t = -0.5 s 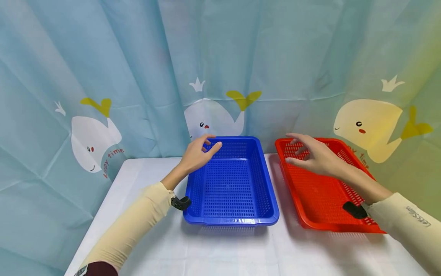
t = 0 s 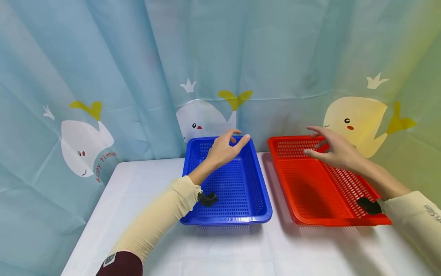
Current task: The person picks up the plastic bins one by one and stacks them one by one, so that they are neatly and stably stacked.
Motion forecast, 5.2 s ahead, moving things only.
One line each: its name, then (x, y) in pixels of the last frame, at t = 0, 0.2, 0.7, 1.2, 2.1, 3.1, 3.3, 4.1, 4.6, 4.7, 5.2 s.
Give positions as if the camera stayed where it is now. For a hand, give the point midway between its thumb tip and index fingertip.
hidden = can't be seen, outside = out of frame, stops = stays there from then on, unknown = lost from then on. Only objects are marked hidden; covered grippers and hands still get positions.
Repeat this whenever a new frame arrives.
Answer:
red perforated plastic bin: (320, 181) (320, 181) (320, 181) (320, 181) (322, 180) (322, 180) (323, 179) (324, 168) (324, 163) (323, 161) (314, 151)
left hand: (254, 135) (268, 136) (288, 138) (292, 141) (290, 161) (289, 164) (290, 163) (289, 151) (288, 145) (286, 143) (273, 132)
right hand: (314, 141) (324, 140) (340, 142) (349, 152) (355, 162) (355, 163) (356, 163) (363, 151) (368, 145) (367, 142) (360, 130)

